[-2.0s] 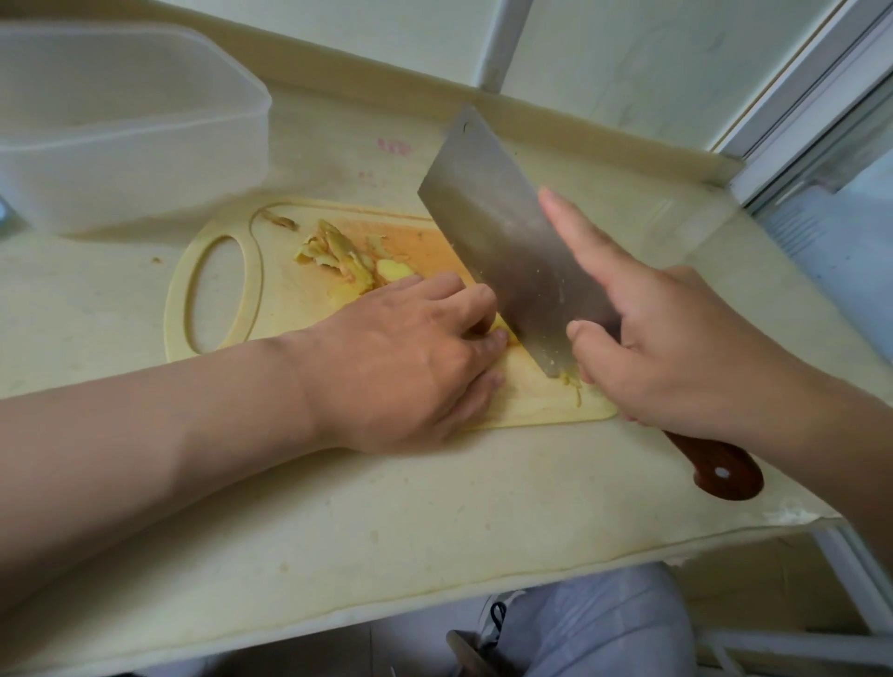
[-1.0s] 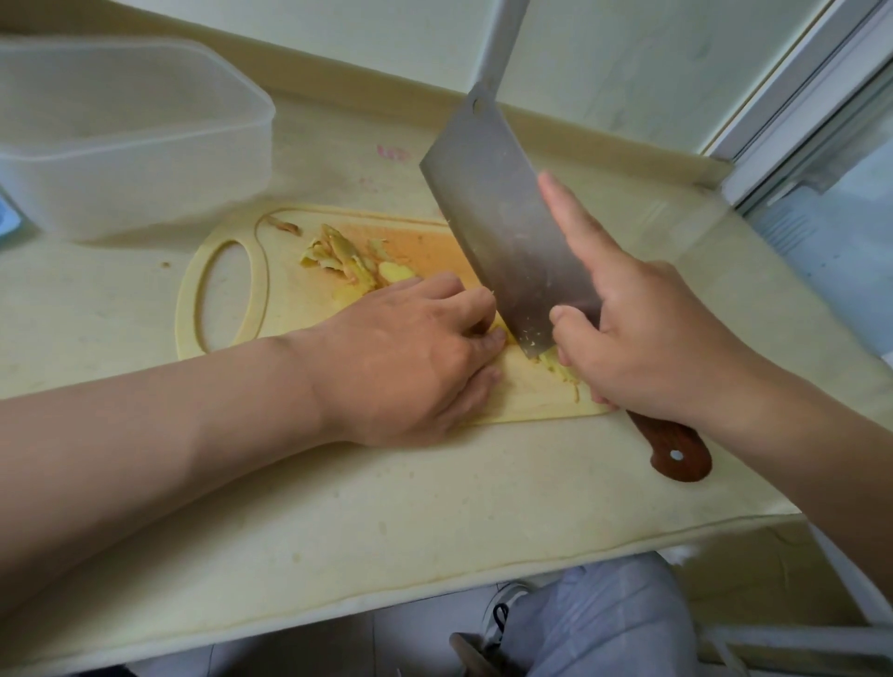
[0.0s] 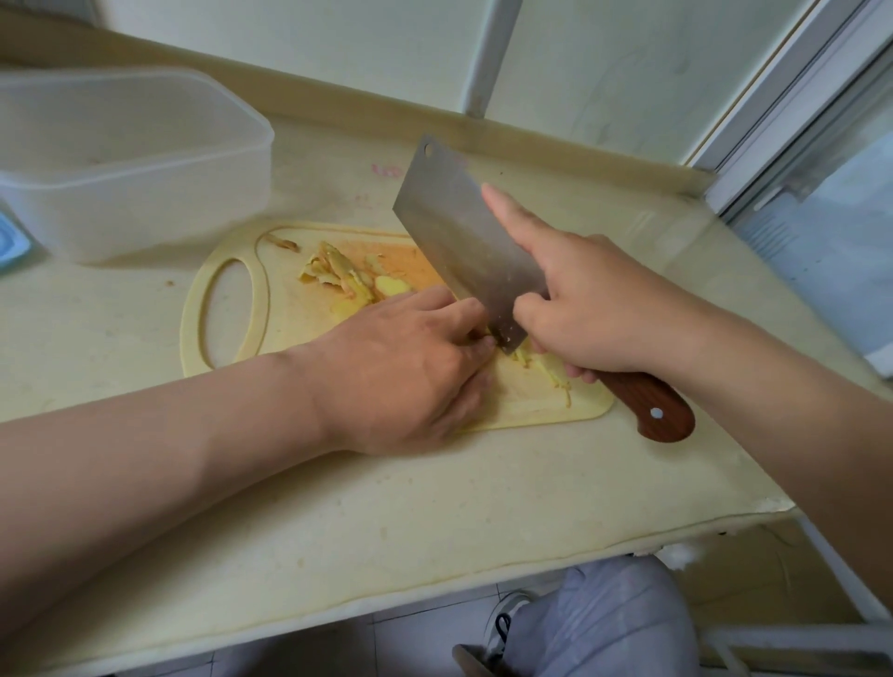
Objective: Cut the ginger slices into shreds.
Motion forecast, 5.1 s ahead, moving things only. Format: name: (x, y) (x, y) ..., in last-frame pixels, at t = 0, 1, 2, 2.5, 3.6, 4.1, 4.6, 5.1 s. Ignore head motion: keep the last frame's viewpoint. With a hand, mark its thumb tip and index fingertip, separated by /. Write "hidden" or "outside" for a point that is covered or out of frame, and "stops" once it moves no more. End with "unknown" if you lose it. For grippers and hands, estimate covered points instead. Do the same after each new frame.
steel cleaver with wooden handle: (495, 271) (526, 247) (568, 236) (568, 316) (577, 328) (559, 270) (554, 252) (568, 244)
yellow ginger slice cut into shreds: (525, 357) (537, 329) stops
yellow ginger slice: hidden hidden hidden hidden (414, 291) (414, 291) (412, 292) (519, 336)
left hand: (493, 364)/(471, 349) (472, 351)/(449, 350) (459, 269)/(481, 280) (425, 282)/(431, 293) (394, 321)/(378, 313) (406, 308)/(398, 261) (404, 282)/(406, 277) (503, 318)/(497, 306)
right hand: (528, 297)/(478, 168) (534, 266)/(532, 175) (575, 259)/(582, 166) (587, 332)/(554, 211) (601, 334)/(562, 225) (579, 285)/(552, 180) (567, 279)/(559, 169) (583, 273)/(586, 168)

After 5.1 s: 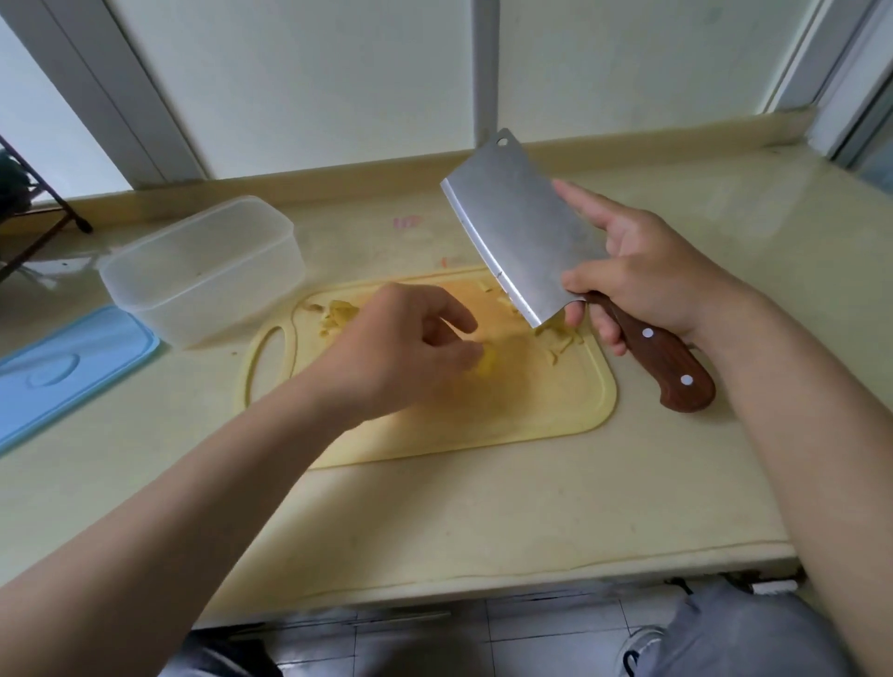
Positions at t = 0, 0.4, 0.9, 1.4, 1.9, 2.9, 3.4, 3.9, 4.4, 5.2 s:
steel cleaver with wooden handle: (548, 257) (550, 274) (551, 306) (512, 305) (508, 308) (499, 288) (522, 311) (533, 315) (534, 319) (527, 315)
left hand: (475, 343)/(470, 332) (482, 375)/(478, 380) (479, 385)/(478, 379) (477, 385)/(476, 382) (472, 385)/(474, 382) (469, 383)/(478, 364) (468, 386)/(486, 363) (470, 382)/(479, 364) (467, 383)/(477, 380) (477, 399)/(491, 365)
right hand: (568, 282)/(552, 179) (574, 298)/(531, 196) (575, 332)/(521, 215) (539, 318)/(464, 222) (532, 321)/(452, 228) (531, 316)/(467, 210) (560, 338)/(485, 228) (573, 342)/(497, 232) (578, 353)/(498, 239) (568, 356)/(493, 236)

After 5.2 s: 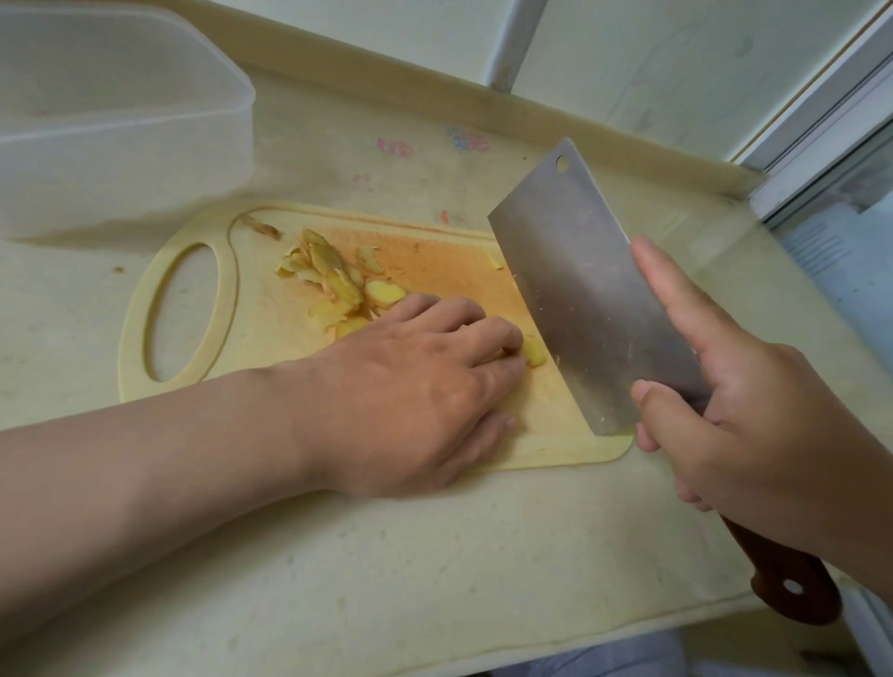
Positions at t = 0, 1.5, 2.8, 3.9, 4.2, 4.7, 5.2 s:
steel cleaver with wooden handle: (621, 328) (586, 288) (573, 305) (584, 295) (562, 302) (542, 267) (577, 305)
left hand: (510, 411)/(506, 363) (515, 416)/(514, 361) (519, 415)/(507, 367) (518, 416)/(505, 364) (519, 412)/(502, 366) (512, 405)/(487, 356) (517, 401)/(490, 358)
right hand: (641, 383)/(628, 216) (613, 351)/(614, 189) (598, 338)/(559, 187) (610, 347)/(605, 185) (594, 335)/(540, 192) (572, 303)/(533, 152) (606, 350)/(583, 191)

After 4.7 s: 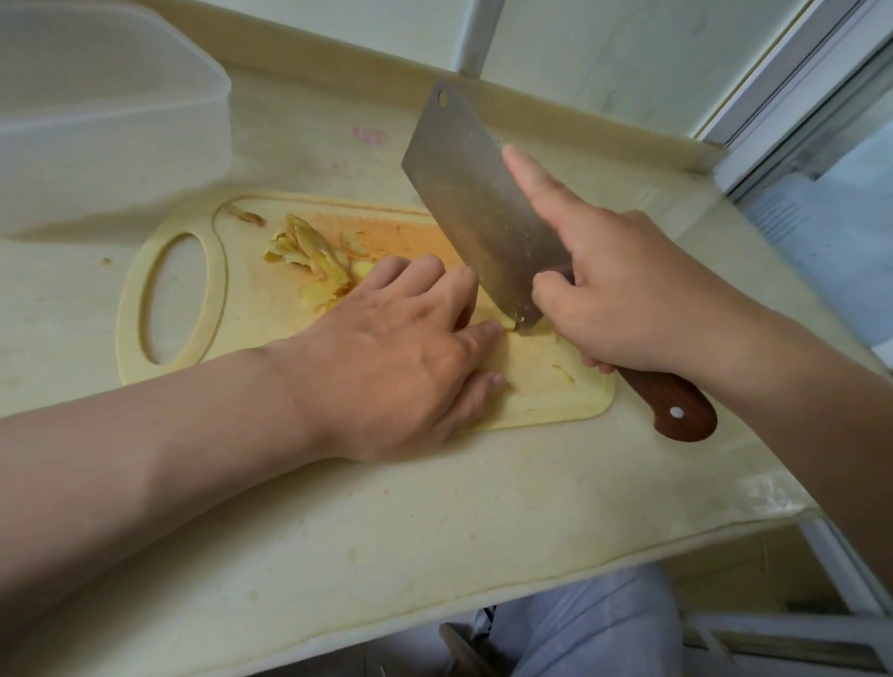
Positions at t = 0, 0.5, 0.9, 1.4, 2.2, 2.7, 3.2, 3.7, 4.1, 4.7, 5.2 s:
steel cleaver with wooden handle: (519, 237) (554, 269) (505, 238) (519, 251) (523, 263) (537, 253) (520, 257) (541, 204) (545, 280) (584, 310) (539, 233)
yellow ginger slice: (502, 321) (508, 319) (504, 321) (503, 321) (502, 319) (503, 320) (503, 326) (508, 298) stops
left hand: (499, 367)/(473, 328) (504, 362)/(476, 330) (504, 366)/(478, 328) (503, 364)/(477, 329) (504, 362)/(477, 329) (503, 363)/(478, 331) (504, 365)/(483, 327) (492, 360)/(466, 341) (465, 346)/(436, 347) (457, 345)/(427, 349) (455, 339)/(421, 344)
right hand: (550, 270)/(504, 128) (583, 311)/(552, 159) (536, 268)/(488, 127) (549, 281)/(486, 147) (553, 286)/(491, 155) (570, 295)/(538, 147) (551, 287)/(485, 155) (563, 249)/(550, 85) (569, 298)/(537, 170) (611, 330)/(567, 208) (561, 256)/(537, 135)

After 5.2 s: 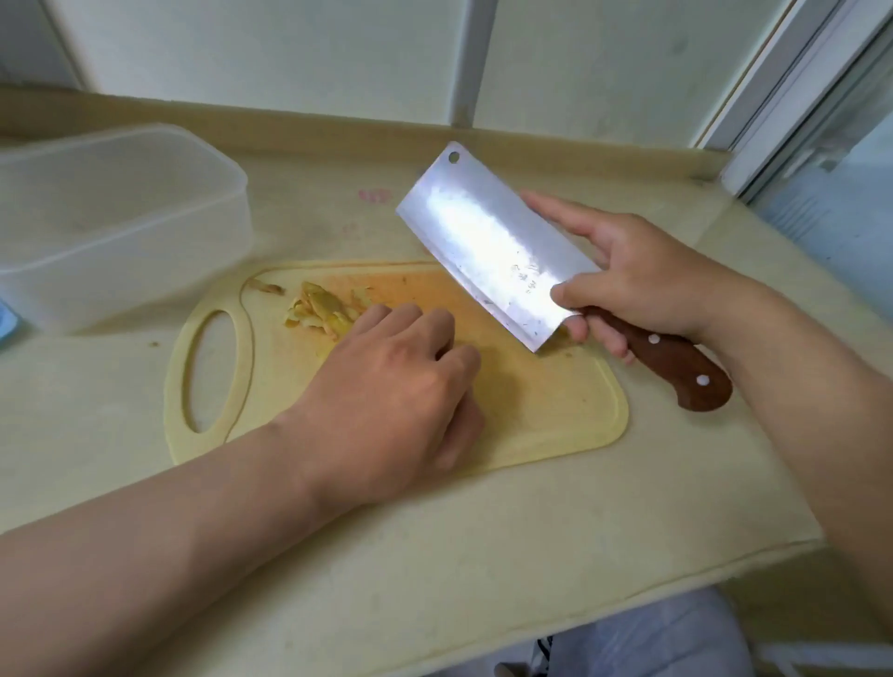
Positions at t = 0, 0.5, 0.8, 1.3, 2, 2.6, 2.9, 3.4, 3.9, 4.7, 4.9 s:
steel cleaver with wooden handle: (533, 271) (503, 263) (502, 258) (528, 250) (546, 247) (589, 323) (556, 316) (574, 336) (576, 331) (547, 292) (545, 322)
yellow ginger slice: hidden hidden (406, 348) (398, 345) (506, 375) (512, 363) (509, 359) stops
left hand: (461, 382)/(429, 389) (457, 370)/(431, 377) (413, 298)/(408, 296) (410, 335)/(398, 316) (484, 389)/(487, 382) (510, 404)/(480, 381) (503, 414)/(488, 371) (499, 416)/(489, 368) (498, 415)/(482, 375) (499, 416)/(490, 370) (500, 416)/(492, 368)
right hand: (559, 290)/(519, 183) (520, 290)/(497, 179) (522, 287)/(490, 163) (549, 284)/(534, 151) (566, 281)/(552, 146) (608, 336)/(556, 211) (577, 329)/(509, 211) (601, 363)/(538, 232) (619, 373)/(555, 240) (585, 346)/(544, 208) (574, 346)/(503, 224)

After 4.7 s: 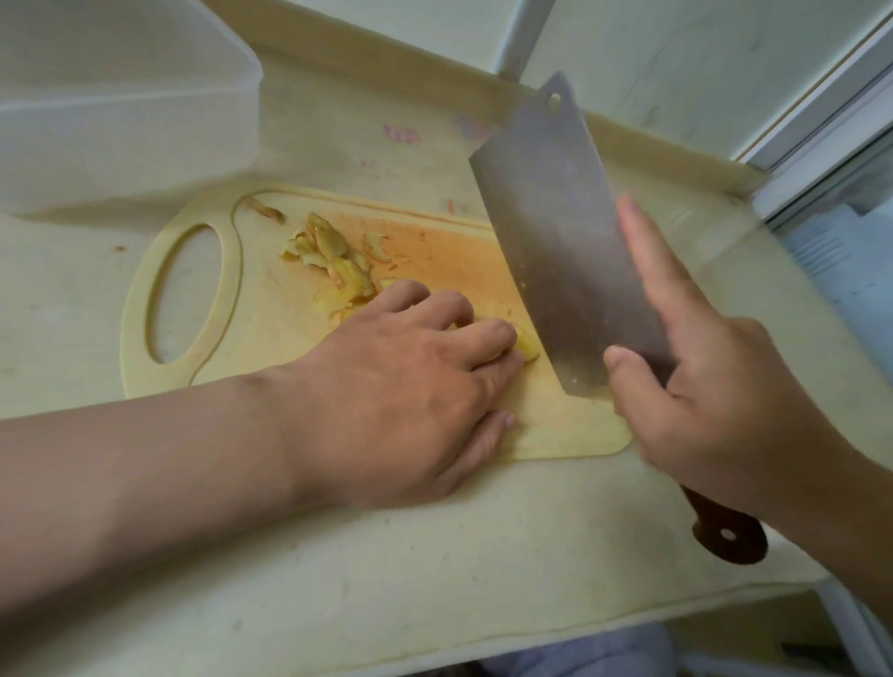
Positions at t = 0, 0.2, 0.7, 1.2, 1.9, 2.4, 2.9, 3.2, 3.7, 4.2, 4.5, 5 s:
steel cleaver with wooden handle: (593, 279) (582, 312) (588, 298) (585, 301) (566, 313) (575, 314) (520, 251) (564, 258) (533, 276) (562, 306) (525, 261) (529, 279)
yellow ginger slice: (525, 345) (522, 346) (521, 347) (520, 344) (520, 354) (518, 353) (530, 358) (523, 355) (520, 358) (513, 355) (532, 371) (526, 372)
right hand: (617, 347)/(617, 181) (606, 345)/(564, 190) (616, 351)/(589, 189) (608, 352)/(587, 184) (594, 338)/(544, 188) (607, 357)/(570, 205) (557, 288)/(508, 134) (583, 313)/(589, 147) (569, 306)/(514, 156) (594, 345)/(552, 194) (563, 304)/(524, 143) (567, 310)/(509, 164)

